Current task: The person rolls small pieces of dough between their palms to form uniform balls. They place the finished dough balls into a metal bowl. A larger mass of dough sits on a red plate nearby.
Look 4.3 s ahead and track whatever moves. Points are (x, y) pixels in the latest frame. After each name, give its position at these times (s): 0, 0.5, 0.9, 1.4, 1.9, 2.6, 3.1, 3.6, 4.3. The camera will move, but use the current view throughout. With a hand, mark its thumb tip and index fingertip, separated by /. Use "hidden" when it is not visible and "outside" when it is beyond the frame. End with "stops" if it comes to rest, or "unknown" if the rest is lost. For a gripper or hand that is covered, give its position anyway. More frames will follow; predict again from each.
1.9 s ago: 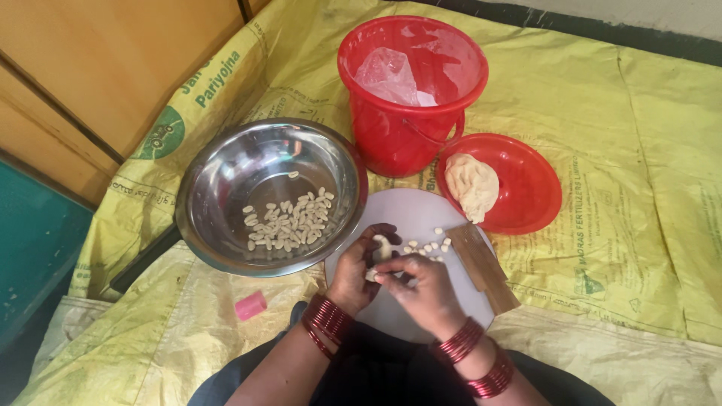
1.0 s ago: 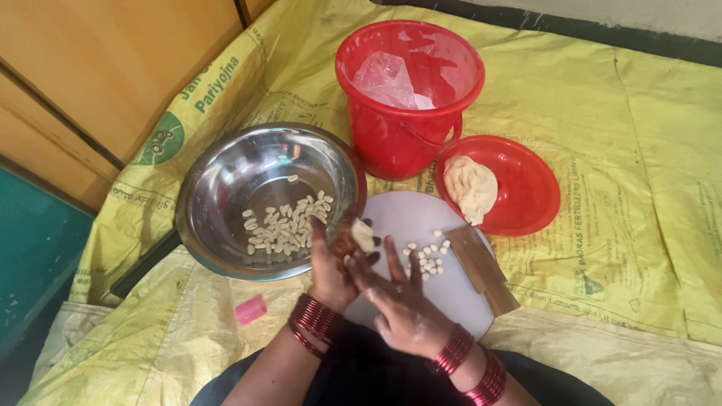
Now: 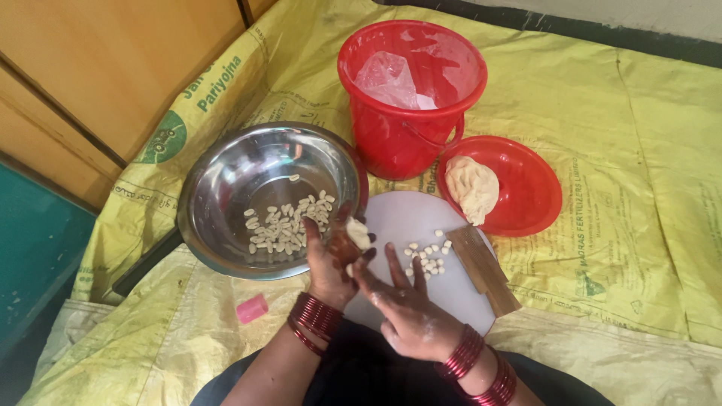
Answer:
palm-sized piece of dough: (358, 233) (360, 234) (363, 240) (366, 239) (379, 245) (395, 272) (401, 259) (404, 253) (363, 235)
small dough ball: (350, 271) (348, 276) (356, 279) (367, 283) (453, 239) hidden hidden hidden hidden
left hand: (303, 220)/(353, 204) (304, 217)/(365, 198) (311, 225)/(355, 207) (326, 225)/(355, 206) (390, 250)/(392, 238) (405, 266)/(407, 262) (401, 254)/(406, 255) (398, 261)/(408, 248) (360, 232)/(372, 222)
right hand: (386, 319)/(360, 263) (390, 319)/(358, 266) (378, 308)/(360, 261) (371, 290)/(368, 269) (451, 244)/(452, 235) (409, 276)/(406, 259) (420, 260)/(411, 248) (422, 252)/(417, 248) (405, 275)/(393, 268)

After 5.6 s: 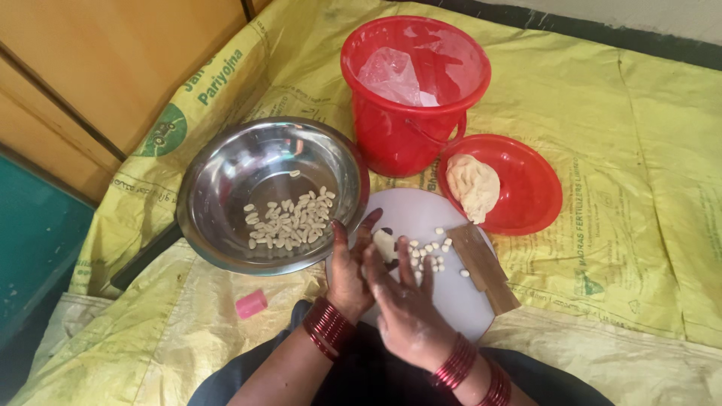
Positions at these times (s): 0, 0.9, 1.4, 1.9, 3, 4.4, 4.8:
palm-sized piece of dough: (384, 245) (385, 246) (387, 247) (373, 252) (379, 264) (364, 256) (373, 262)
small dough ball: hidden (368, 270) (384, 265) (401, 259) (423, 246) hidden hidden
left hand: (325, 222)/(374, 212) (327, 222)/(377, 212) (332, 223)/(382, 215) (379, 227)/(394, 234) (377, 257)/(391, 257) (372, 227)/(383, 237) (368, 218)/(377, 240)
right hand: (382, 311)/(369, 251) (389, 311)/(368, 253) (381, 296)/(370, 248) (395, 265)/(405, 229) (428, 245)/(420, 245) (455, 261)/(458, 261) (454, 261)/(453, 257)

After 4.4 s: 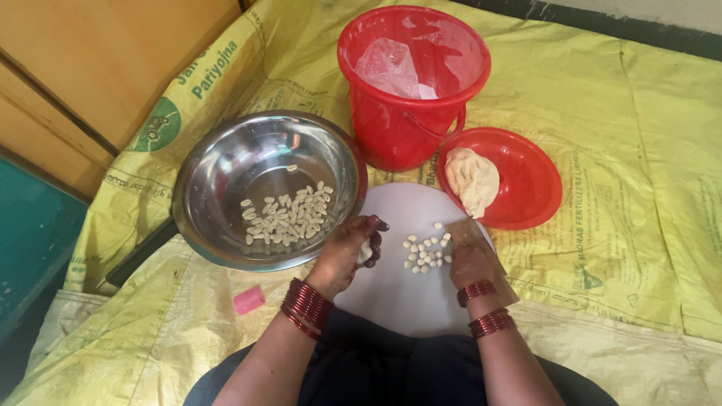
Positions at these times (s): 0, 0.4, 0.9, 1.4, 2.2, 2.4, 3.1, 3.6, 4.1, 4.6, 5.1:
palm-sized piece of dough: (364, 250) (373, 257) (384, 265) (395, 274) (410, 284) (375, 285) (397, 284) (413, 283) (402, 265) (397, 253) (396, 253)
left hand: (373, 221)/(383, 232) (368, 213)/(377, 235) (367, 212)/(375, 233) (361, 234)/(404, 222) (385, 256)/(403, 235) (345, 231)/(354, 211) (374, 249)/(388, 223) (393, 262)/(411, 231) (414, 262)/(404, 227) (403, 260)/(410, 238) (402, 257)/(400, 265)
right hand: (456, 255)/(459, 255) (455, 256)/(454, 251) (447, 236)/(443, 230) (406, 248)/(411, 217) (441, 248)/(419, 224) (406, 273)/(379, 241) (424, 260)/(403, 228) (446, 248)/(427, 217) (422, 255)/(408, 231) (416, 259)/(415, 251) (411, 261)/(411, 250)

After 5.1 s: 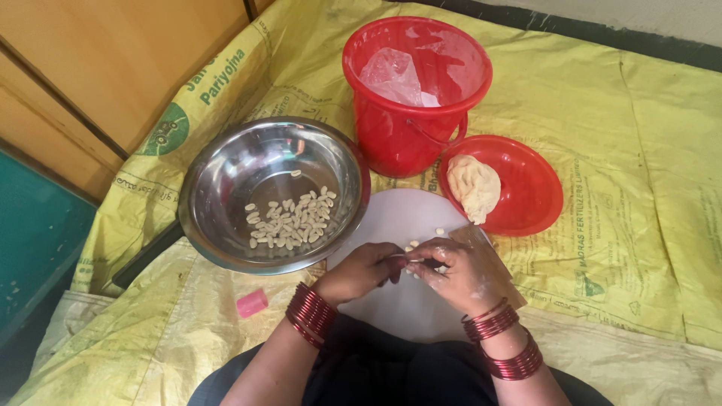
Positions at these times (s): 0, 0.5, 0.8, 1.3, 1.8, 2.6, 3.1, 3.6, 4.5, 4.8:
palm-sized piece of dough: (397, 258) (389, 250) (384, 246) (376, 238) (383, 245) (358, 236) (371, 244) (395, 273) (397, 257) (389, 255)
small dough ball: hidden (419, 256) (408, 257) (369, 283) (368, 278) (368, 272) (440, 231) (419, 233) stops
left hand: (403, 262)/(401, 270) (397, 259)/(414, 241) (386, 247)/(399, 228) (330, 215)/(373, 206) (331, 222)/(378, 213) (318, 217)/(352, 206) (377, 234)/(383, 230) (402, 265)/(405, 263) (402, 263)/(404, 259) (401, 260)/(403, 257)
right hand: (413, 267)/(412, 255) (433, 252)/(428, 251) (421, 261)/(415, 254) (369, 280)/(366, 268) (367, 311)/(360, 253) (370, 277)/(370, 262) (442, 235)/(446, 232) (410, 279)/(401, 252) (412, 279)/(406, 253) (408, 267)/(410, 257)

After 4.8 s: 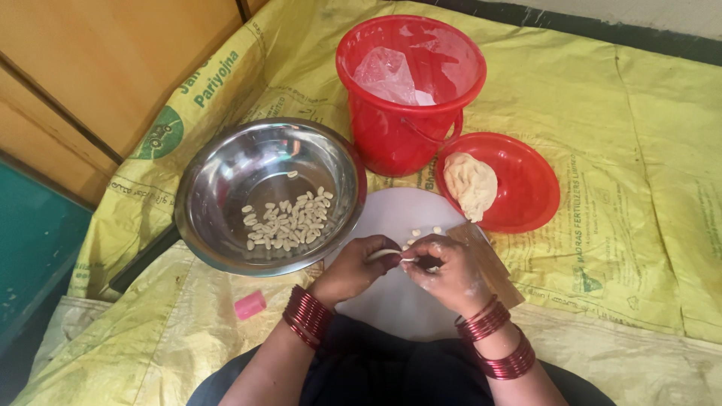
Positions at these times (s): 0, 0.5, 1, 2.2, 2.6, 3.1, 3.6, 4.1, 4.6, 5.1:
palm-sized piece of dough: (386, 254) (377, 244) (368, 235) (350, 227) (366, 236) (362, 235) (357, 236) (380, 239) (392, 268) (398, 262)
small dough ball: hidden (410, 267) hidden hidden hidden (354, 271) (403, 239) hidden hidden hidden
left hand: (398, 258)/(400, 256) (375, 238)/(380, 225) (325, 212)/(365, 203) (300, 212)/(343, 200) (315, 217)/(358, 202) (312, 218)/(352, 202) (352, 216)/(358, 206) (384, 243)/(385, 235) (398, 262)/(398, 258) (396, 254)/(398, 257)
right hand: (406, 265)/(407, 255) (418, 260)/(413, 257) (371, 281)/(363, 268) (379, 309)/(352, 259) (384, 304)/(355, 257) (381, 300)/(358, 255) (403, 247)/(400, 239) (446, 233)/(447, 219) (406, 269)/(402, 257) (407, 272)/(404, 251)

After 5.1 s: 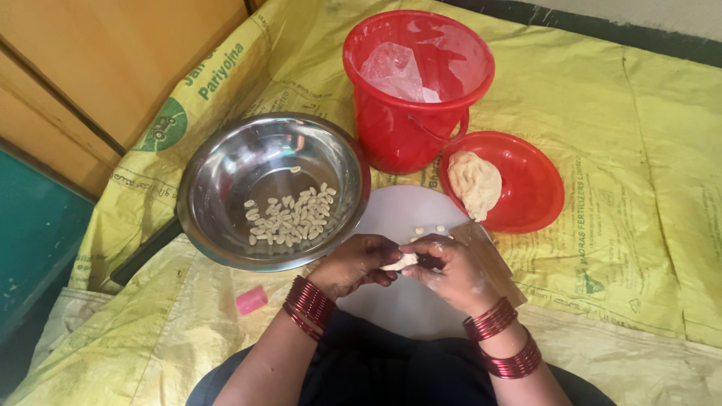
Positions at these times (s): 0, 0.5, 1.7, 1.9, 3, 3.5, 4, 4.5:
palm-sized piece of dough: (399, 262) hidden hidden (368, 235) (370, 234) (374, 238) (377, 240) (361, 241)
small dough ball: hidden hidden (377, 266) (376, 267) (364, 269) (364, 271) (368, 269) (411, 247)
left hand: (397, 253)/(400, 256) (393, 261)/(409, 251) (341, 223)/(390, 216) (309, 216)/(354, 200) (316, 216)/(362, 201) (318, 221)/(363, 206) (325, 222)/(368, 208) (362, 227)/(365, 213)
right hand: (408, 272)/(406, 251) (429, 245)/(422, 249) (390, 299)/(378, 236) (382, 333)/(356, 269) (396, 317)/(371, 258) (390, 316)/(369, 255) (384, 298)/(369, 249) (407, 255)/(409, 244)

